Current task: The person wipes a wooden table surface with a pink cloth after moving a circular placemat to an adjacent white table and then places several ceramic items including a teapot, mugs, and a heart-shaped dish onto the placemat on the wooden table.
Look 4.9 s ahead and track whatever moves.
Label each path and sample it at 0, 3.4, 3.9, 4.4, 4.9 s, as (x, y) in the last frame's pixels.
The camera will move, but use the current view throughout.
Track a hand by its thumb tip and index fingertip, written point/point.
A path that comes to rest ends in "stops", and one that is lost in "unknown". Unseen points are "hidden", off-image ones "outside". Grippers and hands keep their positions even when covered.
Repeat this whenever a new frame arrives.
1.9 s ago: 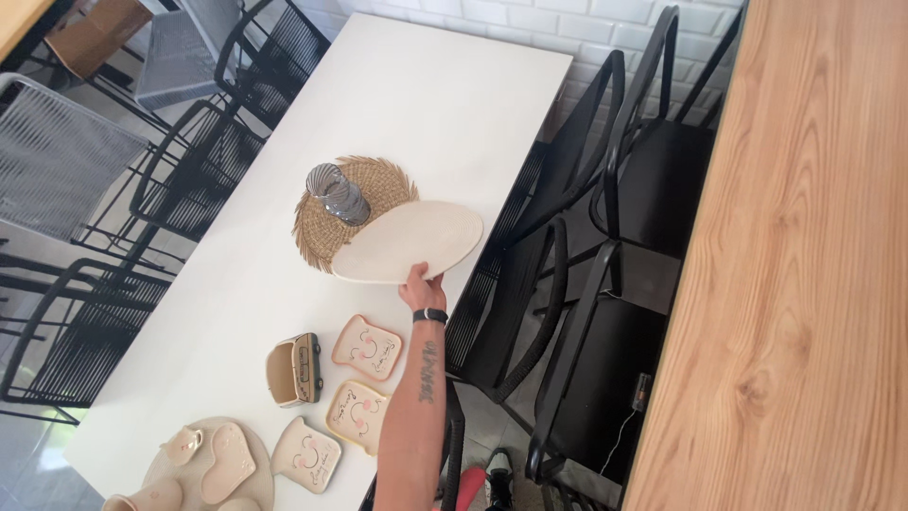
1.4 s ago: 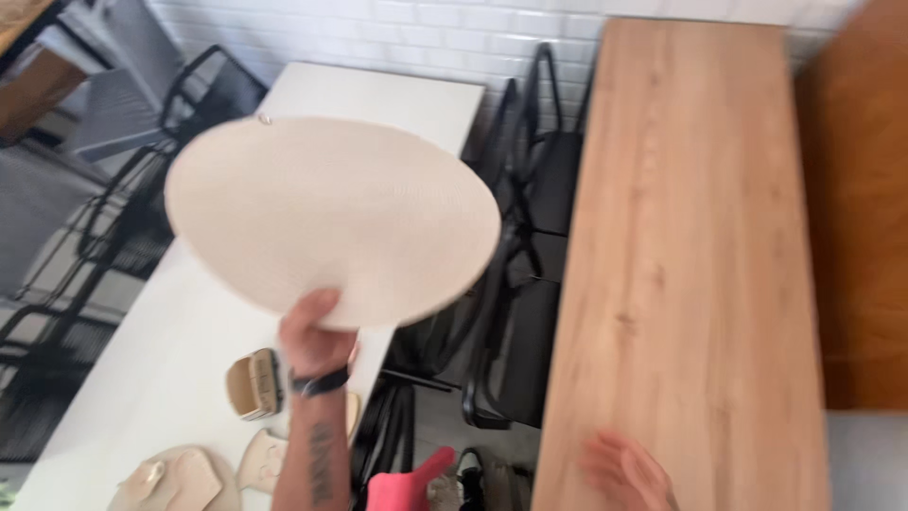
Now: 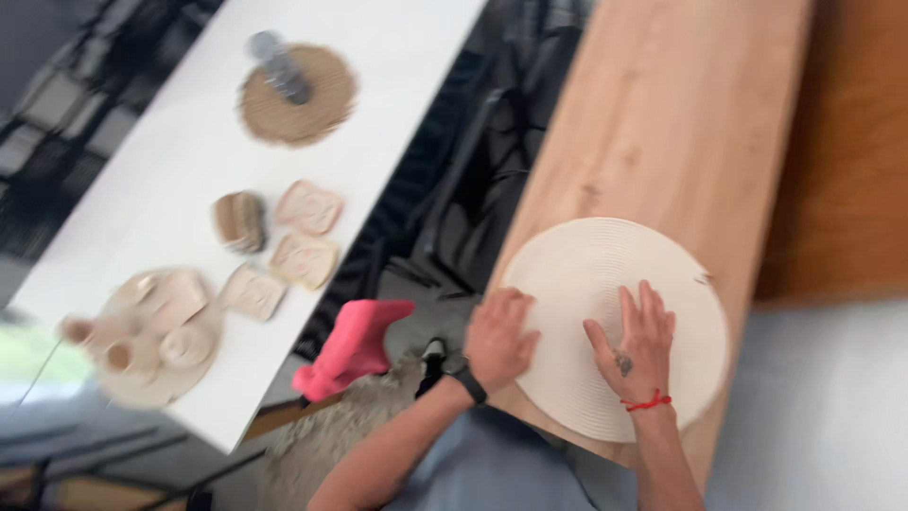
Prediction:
round cream woven placemat: (613, 326) hidden (586, 305) stops
lidded ceramic sugar bowl: (186, 345) (188, 333) (236, 314) (382, 298) (566, 261)
left hand: (536, 335)/(533, 300) (206, 322)/(162, 342) (260, 327)/(202, 305) (401, 325)/(363, 261) (570, 298)/(559, 220)

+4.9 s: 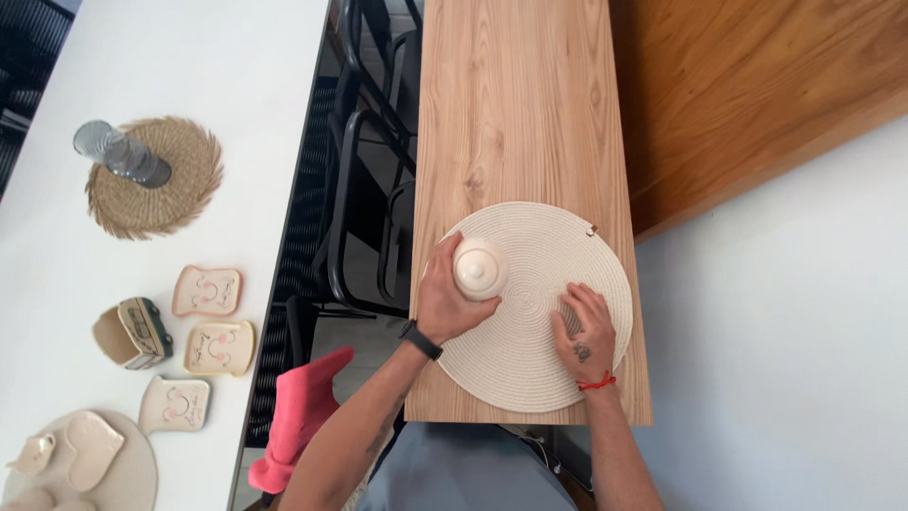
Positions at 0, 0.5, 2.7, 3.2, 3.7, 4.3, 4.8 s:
lidded ceramic sugar bowl: (480, 268) (494, 249) hidden hidden hidden (493, 248) (493, 248)
round cream ceramic mug: outside outside outside outside outside (257, 427) (474, 382)
left hand: (495, 302)/(458, 234) (513, 281)/(477, 218) outside outside outside (234, 460)/(244, 433) (442, 392)/(448, 372)

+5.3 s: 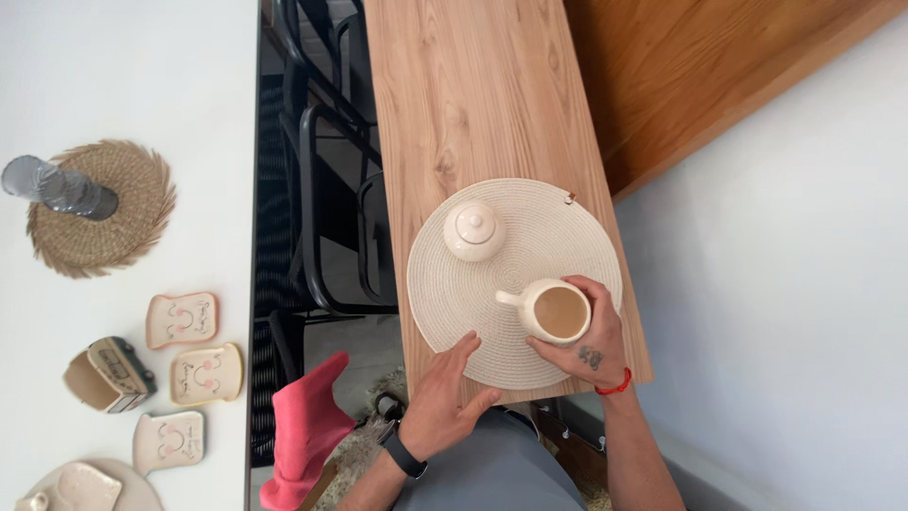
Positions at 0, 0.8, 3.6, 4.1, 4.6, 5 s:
round cream ceramic mug: (555, 311) (470, 308) hidden hidden hidden (461, 297)
cream ceramic pitcher: outside outside outside outside outside (252, 492)
left hand: (500, 390)/(478, 338) (488, 405)/(481, 372) outside outside outside outside/(213, 477)
right hand: (528, 341)/(570, 281) (443, 339)/(490, 279) unknown

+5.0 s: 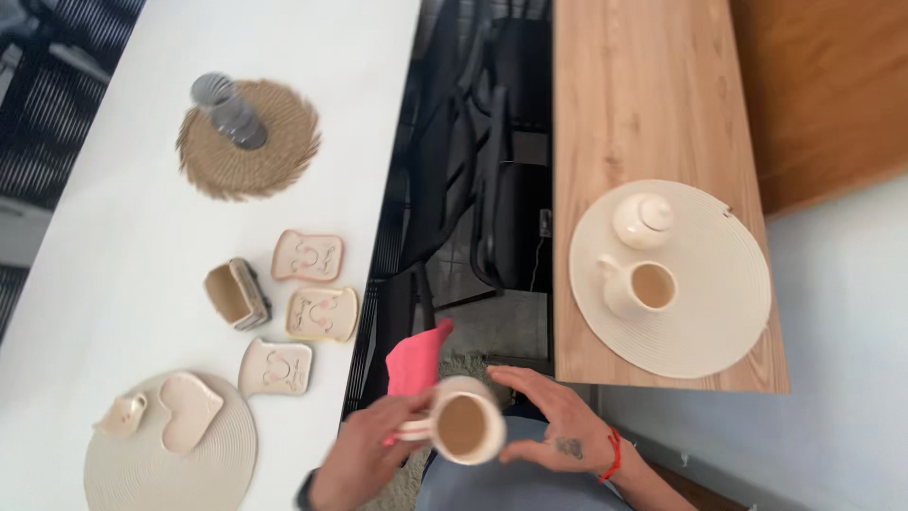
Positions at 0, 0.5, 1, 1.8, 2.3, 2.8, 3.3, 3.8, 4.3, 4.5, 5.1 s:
cream ceramic pitcher: (465, 419) (745, 433) (743, 293) (716, 280) (715, 280) (723, 278) (728, 275) (777, 237) (785, 232) stops
left hand: (427, 435)/(434, 395) (739, 416)/(715, 346) (663, 429)/(647, 403) (644, 411)/(624, 387) (657, 395)/(641, 372) (665, 392)/(655, 359) (649, 394)/(637, 360) (645, 397)/(632, 364) (643, 396)/(629, 364) (650, 396)/(638, 364) (645, 402)/(631, 369)
right hand: (499, 452)/(493, 378) (733, 471)/(742, 385) (723, 313)/(768, 272) (698, 305)/(754, 260) (703, 327)/(758, 283) (711, 313)/(762, 268) (695, 302)/(735, 261) (727, 258)/(784, 228) (761, 280)/(805, 268) (741, 273)/(758, 260) (641, 228)/(674, 174)

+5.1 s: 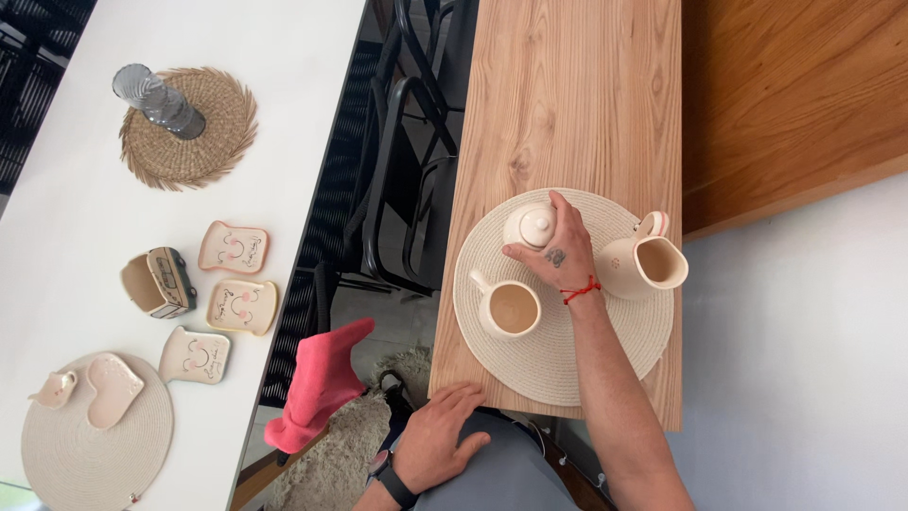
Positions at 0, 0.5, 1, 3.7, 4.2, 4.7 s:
round cream ceramic mug: (511, 309) (511, 309) (508, 313) hidden hidden (476, 310)
heart-shaped ceramic dish: (112, 390) (112, 390) (112, 390) (59, 414) (52, 406) (266, 431)
left hand: (488, 436)/(484, 400) (481, 437)/(478, 399) (487, 443)/(498, 394) (106, 423)/(107, 424) (106, 402)/(107, 394) (313, 374)/(321, 363)
right hand: (505, 252)/(550, 193) (537, 236)/(575, 196) (485, 351)/(532, 288) unknown

